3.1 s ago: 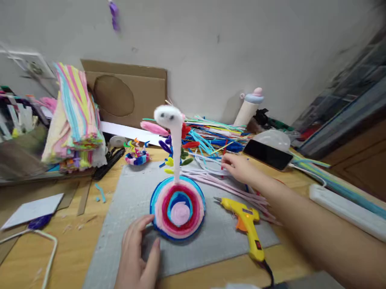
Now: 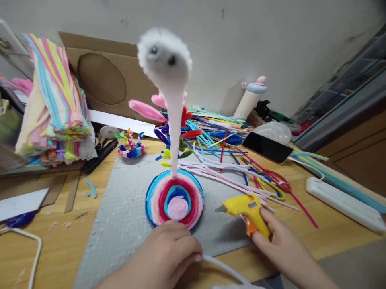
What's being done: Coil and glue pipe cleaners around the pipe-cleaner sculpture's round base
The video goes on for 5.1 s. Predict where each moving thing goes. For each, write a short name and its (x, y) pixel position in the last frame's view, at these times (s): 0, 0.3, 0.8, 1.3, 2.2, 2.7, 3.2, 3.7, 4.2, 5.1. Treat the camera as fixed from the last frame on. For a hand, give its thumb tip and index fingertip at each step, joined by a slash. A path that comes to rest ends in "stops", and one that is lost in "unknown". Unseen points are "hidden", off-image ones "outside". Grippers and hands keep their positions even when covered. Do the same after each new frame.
yellow hot glue gun: (250, 211) (279, 192) (217, 194) (214, 194) (220, 199) (228, 206) (242, 196) stops
pale lavender pipe cleaner: (228, 269) (230, 262) (229, 237) (225, 234) (227, 235) (229, 236) (232, 245) (194, 197) (191, 199) (188, 200)
left hand: (200, 252)/(202, 262) (186, 241)/(206, 236) (175, 223)/(184, 213) (177, 222)/(186, 214) (177, 223)/(185, 214) (176, 223)/(185, 216) (176, 224)/(192, 218) (174, 207)/(179, 200) (174, 208)/(182, 198) (175, 210)/(184, 199)
right hand: (249, 229)/(248, 228) (274, 194)/(256, 199) (213, 197)/(220, 212) (210, 197)/(223, 215) (215, 203)/(231, 224) (224, 209)/(229, 225) unknown

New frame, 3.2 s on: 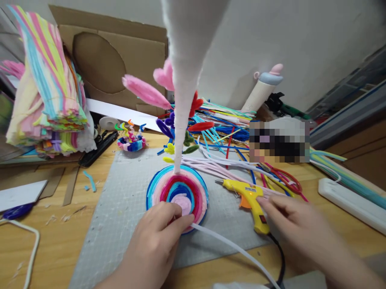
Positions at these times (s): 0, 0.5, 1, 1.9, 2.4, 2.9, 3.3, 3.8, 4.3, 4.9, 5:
pale lavender pipe cleaner: (240, 250) (198, 195) (194, 196) (191, 198) (192, 202) (228, 258) (256, 280) (187, 225) outside (176, 256) (176, 253)
left hand: (178, 224)/(196, 219) (176, 206)/(182, 198) (176, 206)/(185, 196) (177, 207)/(187, 197) (177, 206)/(187, 198) (179, 206)/(186, 199) (182, 209)/(187, 202) (184, 224)/(188, 207) (180, 213)/(187, 201) (188, 221)/(189, 199) (189, 222)/(189, 199)

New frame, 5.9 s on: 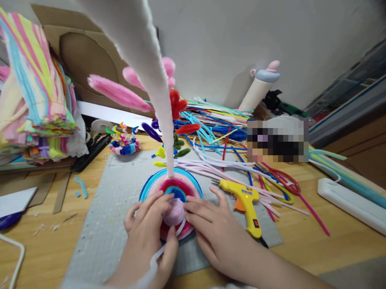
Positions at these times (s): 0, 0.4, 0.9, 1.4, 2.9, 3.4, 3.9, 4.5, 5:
yellow hot glue gun: (245, 199) (245, 199) (245, 199) (245, 199) (245, 199) (246, 211) (247, 223) (241, 271) outside
pale lavender pipe cleaner: (157, 257) (165, 242) (155, 271) (143, 260) outside (226, 280) outside (174, 158) (183, 156)
left hand: (168, 227)/(175, 208) (170, 233)/(180, 210) (169, 231)/(176, 218) (169, 227)/(174, 209) (181, 271)/(176, 286) unknown
right hand: (202, 230)/(179, 220) (201, 230)/(180, 222) (202, 229)/(180, 208) (198, 226)/(176, 219) (203, 206)/(192, 217) (199, 208)/(186, 211) (199, 232)/(186, 232) (183, 213)/(190, 209) (188, 220)/(191, 223)

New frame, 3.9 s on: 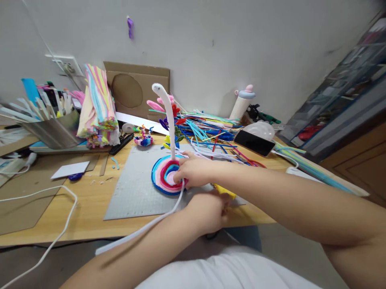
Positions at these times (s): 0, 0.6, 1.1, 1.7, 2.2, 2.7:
yellow hot glue gun: (224, 191) (211, 207) (126, 214) (157, 190) (169, 192) (175, 197)
pale lavender pipe cleaner: (158, 219) (175, 140) (180, 139) (211, 157) stops
left hand: (226, 213)/(227, 206) (199, 217)/(204, 218) (107, 241)/(128, 217) (162, 192)/(162, 195) (174, 197)/(171, 196) (165, 209)/(172, 205)
right hand: (188, 186)/(180, 185) (179, 174)/(184, 173) (181, 175)/(183, 179) (187, 173)/(182, 176) (187, 171)/(184, 175) (189, 174)/(186, 176)

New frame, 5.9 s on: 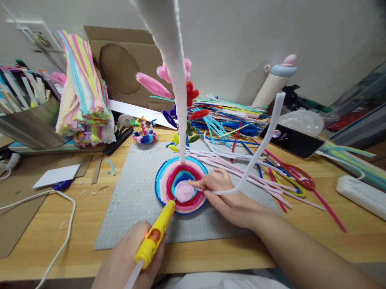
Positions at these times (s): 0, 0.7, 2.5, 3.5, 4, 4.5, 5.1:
yellow hot glue gun: (156, 234) (153, 214) (141, 216) (122, 197) (114, 190) (117, 194) (117, 194)
pale lavender pipe cleaner: (250, 165) (248, 170) (253, 166) (254, 167) (229, 243) (211, 240) (188, 255)
left hand: (156, 241)/(150, 250) (161, 218)/(153, 232) (147, 218)/(143, 241) unknown
right hand: (207, 193)/(194, 191) (206, 192)/(193, 189) (206, 191)/(200, 194) (208, 193)/(200, 194) (212, 197)/(205, 197) (204, 194)/(204, 196) (197, 196)/(196, 190)

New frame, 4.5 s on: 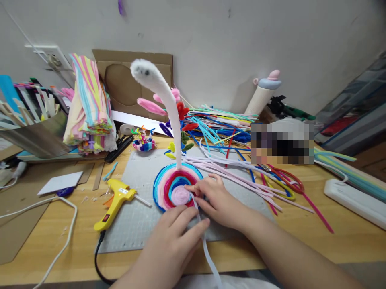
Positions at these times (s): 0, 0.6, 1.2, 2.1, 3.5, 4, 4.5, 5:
pale lavender pipe cleaner: (204, 241) (182, 255) (168, 252) (154, 200) (173, 175) (177, 173) stops
left hand: (193, 234)/(208, 224) (189, 229)/(197, 225) (176, 226)/(183, 223) (167, 204)/(163, 209) (168, 201)/(171, 203) (168, 206)/(176, 196) (179, 229)/(186, 207) (183, 230)/(184, 208)
right hand: (199, 198)/(198, 199) (192, 200)/(191, 194) (190, 201)/(188, 194) (190, 202)/(187, 193) stops

